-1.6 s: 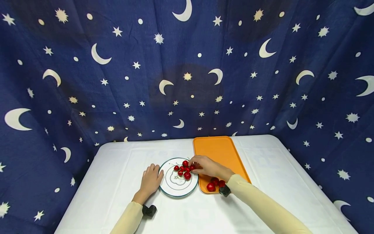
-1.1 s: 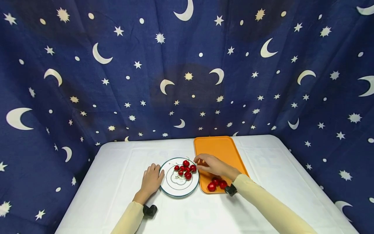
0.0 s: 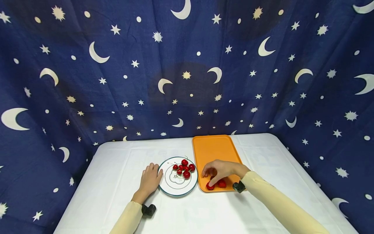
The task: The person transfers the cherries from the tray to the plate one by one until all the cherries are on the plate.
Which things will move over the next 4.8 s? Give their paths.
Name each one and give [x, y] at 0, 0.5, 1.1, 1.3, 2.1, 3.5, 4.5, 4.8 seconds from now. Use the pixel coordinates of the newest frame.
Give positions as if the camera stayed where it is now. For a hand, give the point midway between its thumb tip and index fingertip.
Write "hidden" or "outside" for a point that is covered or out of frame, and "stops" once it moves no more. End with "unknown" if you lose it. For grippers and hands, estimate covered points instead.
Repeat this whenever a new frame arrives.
red cherry: [210, 186] [209, 185] [209, 184] [207, 182] [201, 171] [191, 171] stops
right hand: [212, 182] [212, 184] [214, 186] [212, 184] [205, 173] [204, 168] [214, 182] [214, 180]

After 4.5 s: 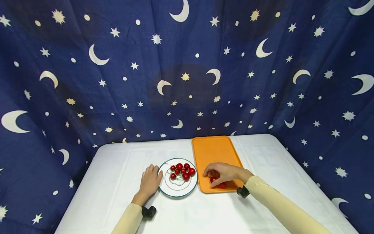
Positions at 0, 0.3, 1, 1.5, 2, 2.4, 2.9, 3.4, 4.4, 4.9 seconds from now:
red cherry: [214, 181] [214, 180] [211, 169] [207, 165] [198, 161] [192, 163] [190, 166] stops
right hand: [213, 182] [213, 181] [213, 175] [210, 169] [202, 163] [197, 165] [195, 168] [194, 169] [213, 168] [219, 179]

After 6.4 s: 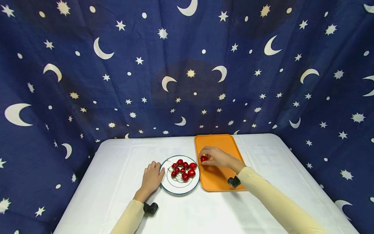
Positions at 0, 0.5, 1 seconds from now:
red cherry: [204, 159] [193, 158] [191, 163]
right hand: [207, 162] [197, 160] [194, 164]

